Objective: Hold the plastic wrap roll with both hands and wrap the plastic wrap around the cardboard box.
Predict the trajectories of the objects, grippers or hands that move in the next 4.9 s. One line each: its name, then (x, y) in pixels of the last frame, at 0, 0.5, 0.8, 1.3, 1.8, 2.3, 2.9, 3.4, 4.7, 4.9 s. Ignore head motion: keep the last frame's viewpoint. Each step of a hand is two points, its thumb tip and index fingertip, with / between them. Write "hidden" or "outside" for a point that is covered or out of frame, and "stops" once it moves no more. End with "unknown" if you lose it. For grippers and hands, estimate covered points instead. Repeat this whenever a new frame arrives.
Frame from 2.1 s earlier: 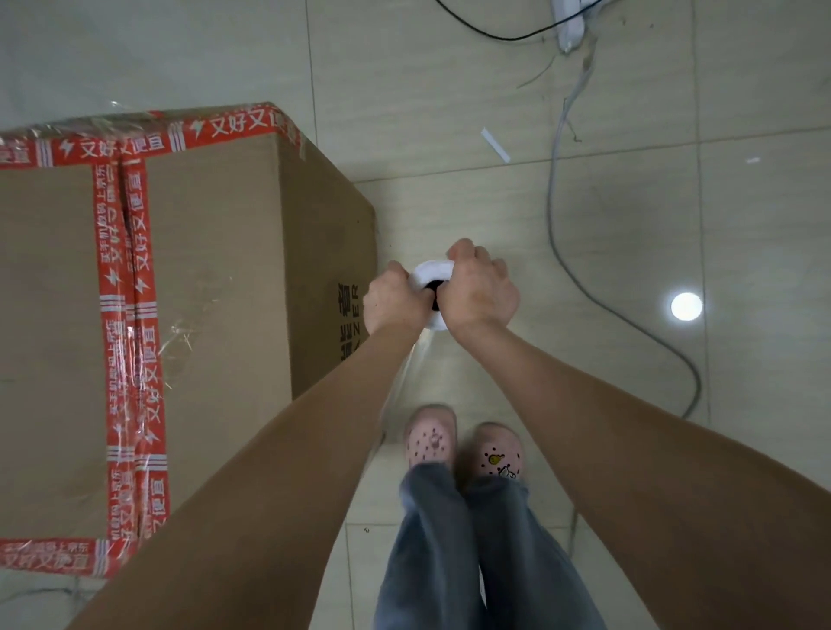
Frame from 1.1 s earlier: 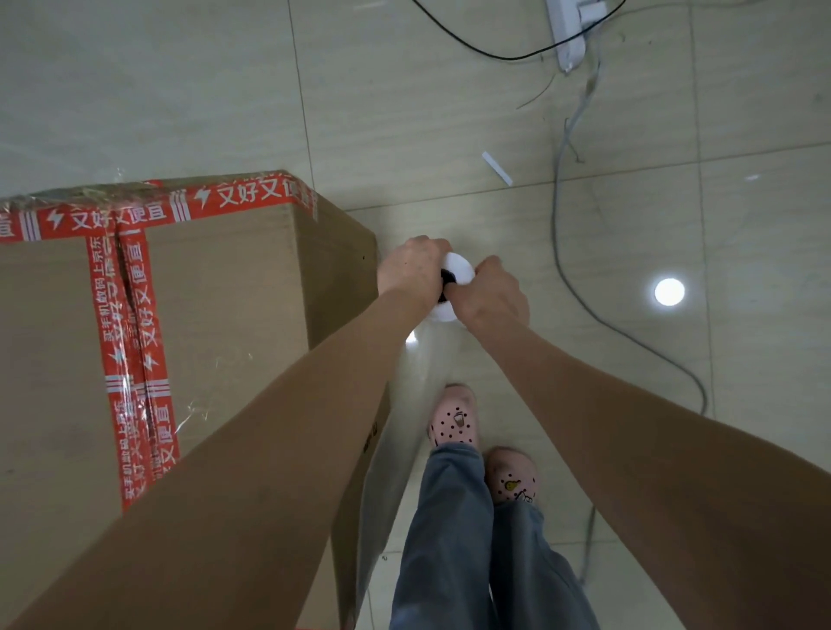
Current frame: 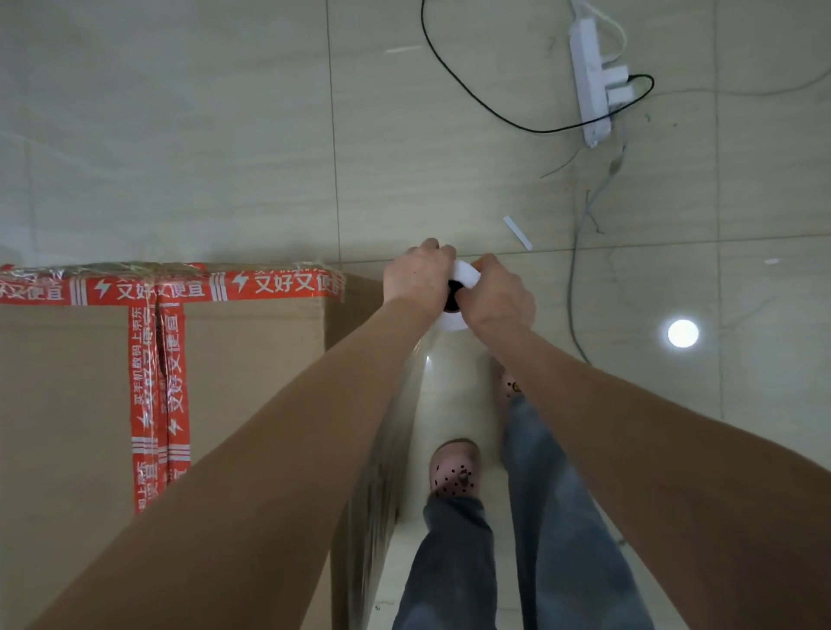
roll of clear plastic wrap: (452, 296) (406, 217) (388, 209) (363, 181) (357, 161) (293, 148) (264, 145) (205, 134) (109, 151) (81, 174)
left hand: (438, 269)/(442, 255) (392, 215)/(370, 216) (371, 203)/(354, 201) (349, 180)/(325, 182) (336, 150)/(332, 136) (281, 143)/(265, 147) (245, 140)/(232, 111) (190, 139)/(187, 149) (98, 162)/(96, 178) (78, 182)/(82, 204)
right hand: (469, 286)/(473, 272) (398, 215)/(431, 229) (397, 203)/(413, 199) (373, 164)/(373, 153) (353, 155)/(386, 156) (295, 132)/(308, 123) (265, 140)/(277, 132) (194, 115)/(223, 104) (95, 127)/(93, 117) (70, 157)/(108, 140)

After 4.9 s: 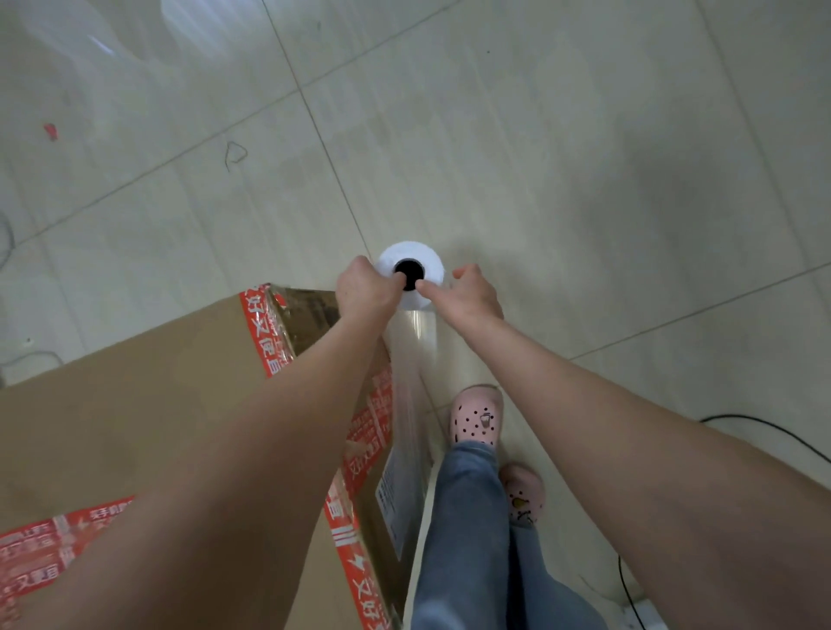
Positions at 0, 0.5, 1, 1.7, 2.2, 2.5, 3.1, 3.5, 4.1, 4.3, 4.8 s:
roll of clear plastic wrap: (409, 274) (390, 269) (370, 230) (310, 206) (273, 232) (278, 236) (212, 237) (190, 237) (166, 237) (140, 253) (112, 289)
left hand: (400, 275)/(379, 280) (375, 257)/(380, 237) (353, 224)/(342, 225) (293, 206)/(284, 225) (253, 232)/(241, 232) (255, 224)/(260, 205) (201, 240)/(201, 258) (182, 243)/(176, 264) (139, 241)/(146, 238) (131, 259)/(129, 267) (103, 300)/(114, 320)
right hand: (420, 279)/(456, 271) (395, 262)/(404, 249) (384, 206)/(372, 185) (313, 202)/(333, 196) (262, 230)/(296, 222) (276, 230)/(301, 213) (206, 234)/(239, 223) (182, 225)/(194, 204) (158, 223)/(174, 215) (114, 224)/(146, 217) (93, 277)/(119, 265)

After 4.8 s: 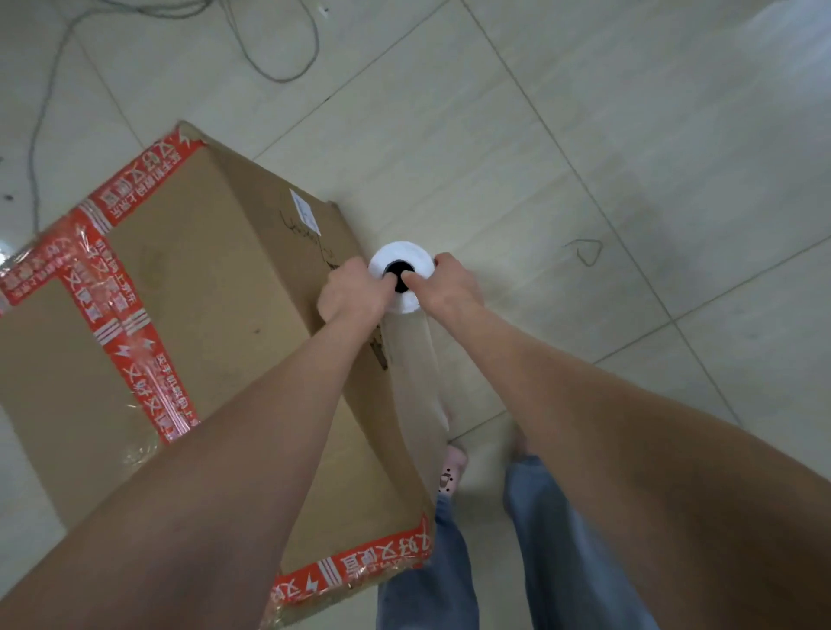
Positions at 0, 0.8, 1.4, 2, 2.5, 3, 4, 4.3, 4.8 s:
roll of clear plastic wrap: (400, 277) (420, 258) (374, 201) (370, 194) (328, 146) (301, 132) (220, 92) (217, 101) (171, 118)
left hand: (385, 275)/(366, 279) (400, 236)/(406, 221) (358, 201)/(345, 210) (362, 171)/(370, 154) (304, 145)/(302, 150) (276, 114)/(283, 105) (205, 93)/(192, 105) (198, 87)/(197, 80) (159, 124)/(154, 138)
right hand: (409, 270)/(429, 267) (431, 235)/(428, 231) (387, 192)/(393, 188) (364, 188)/(375, 179) (330, 126)/(336, 106) (297, 133)/(310, 133) (217, 82)/(256, 86) (216, 84)/(230, 81) (161, 101)/(188, 90)

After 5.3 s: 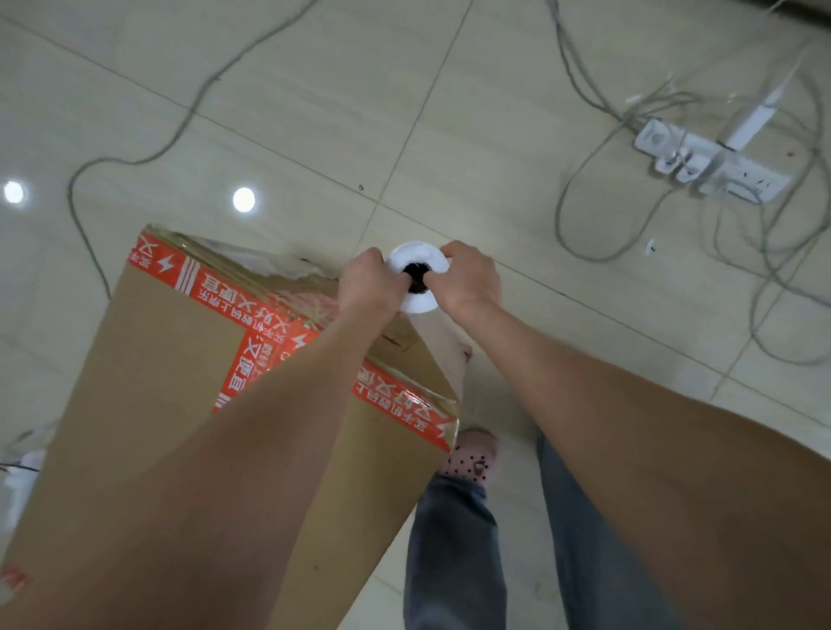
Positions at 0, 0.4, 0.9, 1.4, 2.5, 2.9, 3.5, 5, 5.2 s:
roll of clear plastic wrap: (417, 277) (395, 293) (396, 284) (360, 239) (294, 204) (291, 202) (259, 174) (148, 228) (146, 226)
left hand: (400, 274)/(386, 276) (373, 281)/(368, 260) (383, 264)/(388, 258) (346, 240)/(334, 252) (281, 206)/(270, 219) (269, 190)/(260, 175) (233, 165)/(228, 164) (134, 230)/(127, 236) (127, 227)/(126, 219)
right hand: (432, 273)/(438, 258) (395, 290)/(420, 288) (397, 279)/(409, 272) (359, 236)/(397, 222) (297, 189)/(315, 172) (281, 200)/(310, 202) (258, 154)/(262, 150) (138, 212)/(153, 208) (132, 213)/(145, 201)

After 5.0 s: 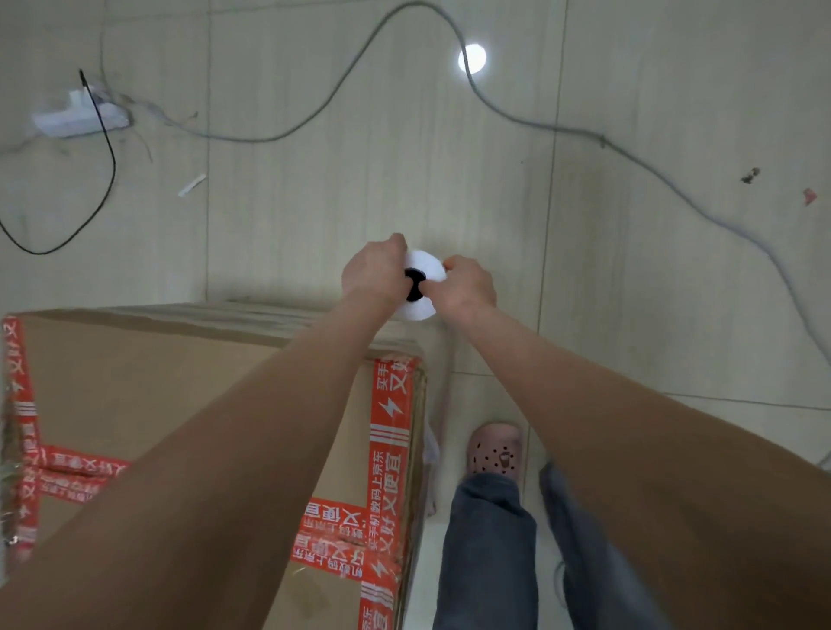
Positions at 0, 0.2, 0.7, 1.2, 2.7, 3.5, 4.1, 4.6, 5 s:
roll of clear plastic wrap: (414, 284) (415, 283) (401, 244) (385, 235) (282, 202) (227, 213) (168, 231) (135, 229) (126, 216)
left hand: (405, 271)/(394, 252) (405, 265)/(412, 242) (386, 242)/(369, 248) (363, 230)/(352, 209) (259, 205)/(254, 210) (201, 210)/(196, 200) (158, 239)/(158, 256) (112, 233)/(110, 228) (99, 219)/(100, 221)
right hand: (426, 280)/(437, 273) (423, 276)/(441, 263) (418, 227)/(411, 209) (393, 224)/(394, 205) (274, 172)/(274, 176) (223, 208)/(232, 203) (158, 221)/(178, 202) (122, 209)/(123, 212) (120, 209)/(129, 193)

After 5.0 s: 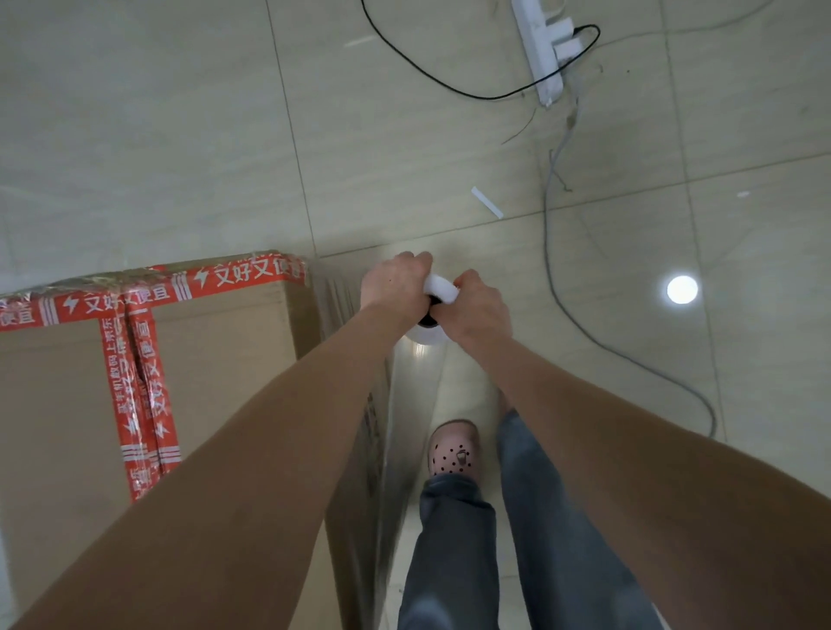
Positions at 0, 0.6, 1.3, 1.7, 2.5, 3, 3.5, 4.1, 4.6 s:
roll of clear plastic wrap: (430, 309) (398, 271) (390, 237) (331, 198) (282, 183) (230, 180) (230, 170) (159, 188) (159, 187)
left hand: (418, 284)/(417, 274) (390, 255)/(391, 229) (376, 217)/(377, 211) (315, 196)/(299, 196) (266, 183)/(262, 185) (214, 183)/(205, 192) (209, 154)/(208, 147) (150, 189)/(149, 214) (142, 183)/(137, 171)
right hand: (436, 306)/(456, 294) (407, 259)/(412, 260) (397, 226)/(409, 224) (330, 196)/(363, 195) (274, 179)/(302, 165) (236, 161)/(248, 163) (219, 154)/(238, 155) (150, 164)/(178, 165) (147, 173)/(164, 182)

